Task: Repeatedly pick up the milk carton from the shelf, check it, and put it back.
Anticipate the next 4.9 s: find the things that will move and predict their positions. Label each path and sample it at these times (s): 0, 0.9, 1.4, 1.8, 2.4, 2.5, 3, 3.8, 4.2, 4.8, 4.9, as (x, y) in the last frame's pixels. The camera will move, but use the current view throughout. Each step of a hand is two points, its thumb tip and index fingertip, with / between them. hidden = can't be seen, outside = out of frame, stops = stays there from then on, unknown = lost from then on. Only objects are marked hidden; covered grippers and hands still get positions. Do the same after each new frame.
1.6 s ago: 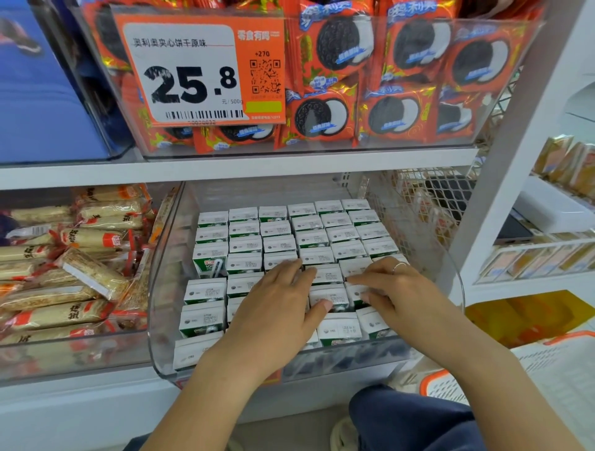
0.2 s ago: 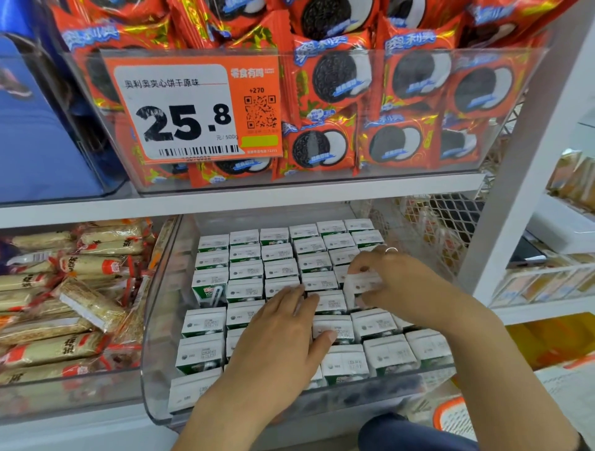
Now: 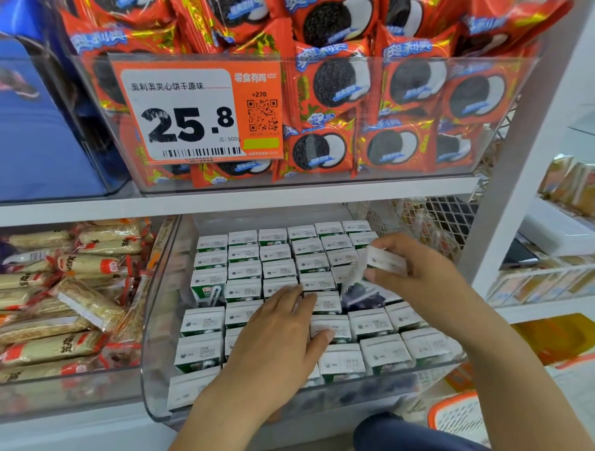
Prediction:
small white and green carton with grape picture: (374, 277) (346, 288) (348, 284) (332, 286) (314, 286) (313, 282) (327, 277) (330, 278) (330, 269) (342, 281) (343, 283)
left hand: (333, 321)/(319, 275) (337, 296)/(338, 276) (339, 288)/(340, 277) (368, 305)/(324, 253) (336, 280)/(320, 258) (329, 277)/(316, 259) (306, 270)/(311, 256) (302, 278)/(300, 244) (308, 284)/(302, 247) (317, 295)/(324, 264) (315, 297)/(327, 264)
right hand: (361, 266)/(364, 247) (375, 259)/(353, 250) (374, 266)/(355, 253) (347, 279)/(347, 259) (342, 284)/(315, 289) (332, 300)/(309, 289) (329, 314)/(341, 271) (357, 299)/(347, 257) (360, 293)/(363, 236) (335, 297)/(346, 245) (334, 301)/(343, 248)

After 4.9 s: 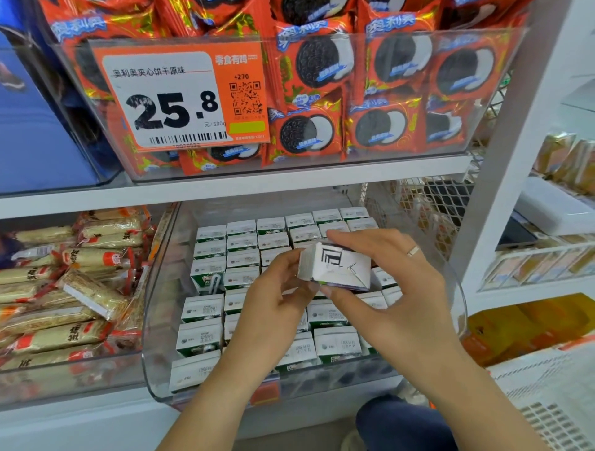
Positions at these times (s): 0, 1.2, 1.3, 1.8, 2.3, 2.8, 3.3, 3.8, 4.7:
small white and green carton with grape picture: (336, 266) (312, 273) (322, 265) (327, 260) (333, 250) (349, 259) (357, 282) (353, 284) (353, 284)
small white and green carton with grape picture: (349, 258) (349, 258) (349, 258) (349, 258) (349, 258) (349, 258) (349, 258) (346, 261) (339, 267)
left hand: (310, 282)/(321, 249) (278, 247)/(299, 241) (286, 255)/(299, 237) (306, 258)/(310, 233) (339, 245)/(322, 215) (360, 260)/(347, 218) (358, 277)/(363, 265) (350, 266)/(341, 244) (307, 242)/(317, 242)
right hand: (326, 283)/(332, 229) (333, 278)/(319, 266) (345, 259)/(325, 267) (358, 244)/(319, 267) (430, 253)/(425, 236) (421, 258)/(423, 227) (420, 253)/(423, 224) (421, 251)/(425, 217) (325, 299)/(327, 247)

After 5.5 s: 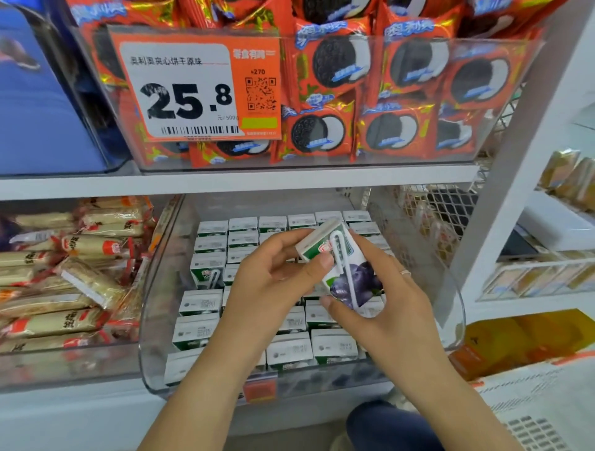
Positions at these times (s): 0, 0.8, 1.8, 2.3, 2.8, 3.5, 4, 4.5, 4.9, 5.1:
small white and green carton with grape picture: (341, 265) (343, 260) (349, 267) (336, 254) (340, 263) (363, 263) (347, 256) (349, 256) (355, 271) (339, 263)
left hand: (331, 260)/(324, 233) (339, 269)/(331, 234) (345, 255)/(336, 232) (338, 266)/(327, 251) (329, 248)/(341, 257) (362, 305)/(361, 287) (346, 293)/(326, 254) (342, 288)/(330, 236) (348, 315)/(363, 251) (348, 278)/(338, 247)
right hand: (321, 302)/(345, 234) (322, 298)/(343, 242) (349, 265)/(333, 257) (375, 251)/(339, 280) (343, 292)/(345, 234) (381, 261)/(364, 246) (385, 249)/(369, 239) (383, 255)/(372, 246) (395, 246)/(366, 261) (390, 245)/(367, 282)

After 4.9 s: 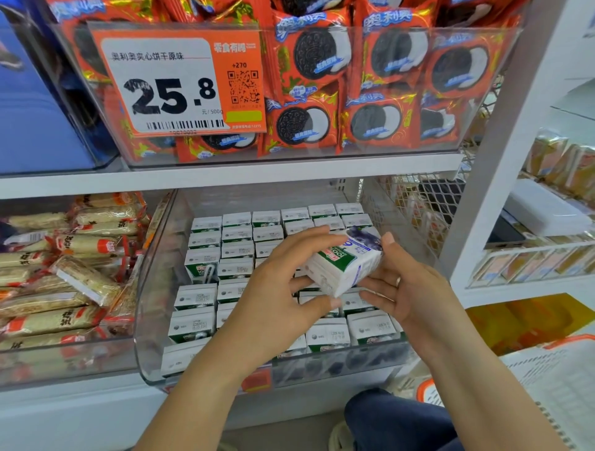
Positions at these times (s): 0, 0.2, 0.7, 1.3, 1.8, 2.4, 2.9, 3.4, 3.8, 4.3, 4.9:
small white and green carton with grape picture: (345, 260) (328, 253) (328, 239) (341, 245) (341, 257) (341, 257) hidden hidden hidden hidden hidden
small white and green carton with grape picture: (328, 238) (328, 238) (328, 238) (328, 238) (328, 238) (326, 239) (325, 243) (331, 257) (338, 252) (335, 254) (344, 248)
left hand: (339, 304)/(351, 240) (336, 267)/(327, 237) (325, 246)/(314, 225) (342, 250)/(339, 219) (332, 244)/(335, 235) (338, 242)/(327, 222) (308, 218)/(313, 229) (327, 259)/(319, 232) (334, 264)/(322, 229) (330, 273)/(322, 233) (322, 258)/(324, 221)
right hand: (384, 235)/(356, 251) (379, 235)/(357, 271) (384, 247)/(371, 249) (408, 251)/(414, 234) (408, 249)/(413, 238) (411, 238)/(418, 219) (329, 274)/(351, 219) (314, 283)/(329, 239) (327, 280)/(340, 228) (335, 278)/(341, 224) (327, 278)/(370, 218)

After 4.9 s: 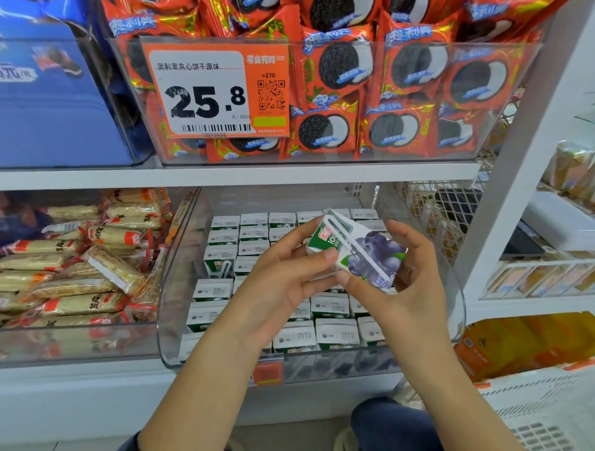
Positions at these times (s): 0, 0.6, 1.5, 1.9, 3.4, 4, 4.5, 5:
small white and green carton with grape picture: (357, 251) (349, 246) (350, 254) (353, 261) (346, 259) (346, 227) (348, 243) (348, 244)
left hand: (336, 258)/(339, 223) (317, 228)/(329, 231) (314, 233)/(330, 241) (319, 247)/(336, 249) (326, 245)/(327, 251) (346, 230)/(344, 206) (350, 248)/(347, 233) (341, 232)/(333, 221)
right hand: (340, 276)/(384, 221) (377, 244)/(354, 241) (342, 272)/(363, 243) (342, 279)/(361, 240) (345, 294)/(361, 241) (419, 257)/(430, 232) (423, 250)/(431, 219) (427, 248)/(428, 222)

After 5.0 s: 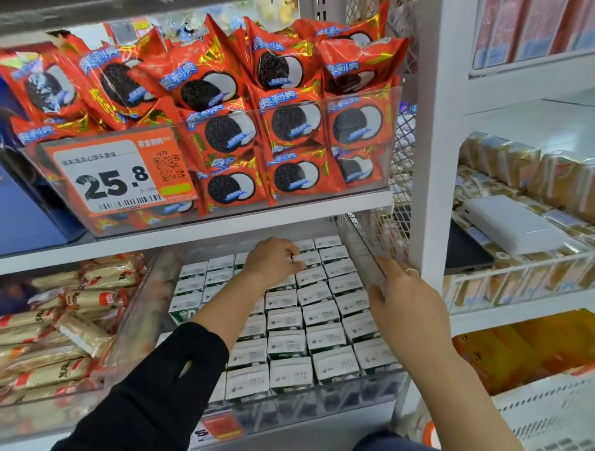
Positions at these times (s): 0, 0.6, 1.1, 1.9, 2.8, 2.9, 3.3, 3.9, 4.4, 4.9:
small white and green carton with grape picture: (306, 259) (302, 245) (267, 305) (265, 306) (257, 298) (254, 298) (260, 291) (262, 309) (254, 306) (279, 301)
left hand: (305, 263)/(298, 253) (303, 238)/(300, 230) (241, 284)/(258, 288) (254, 305)/(250, 275) (256, 309)/(244, 272) (254, 308)/(245, 272) (245, 306)/(244, 267) (251, 306)/(257, 279) (230, 287)/(257, 294) (247, 288)/(260, 285)
right hand: (374, 273)/(374, 246) (369, 265)/(373, 242) (282, 291)/(270, 294) (286, 297)/(271, 288) (275, 300)/(269, 278) (269, 304)/(268, 277) (264, 314)/(274, 282) (286, 289)/(265, 298) (262, 319)/(279, 289) (300, 285)/(290, 298)

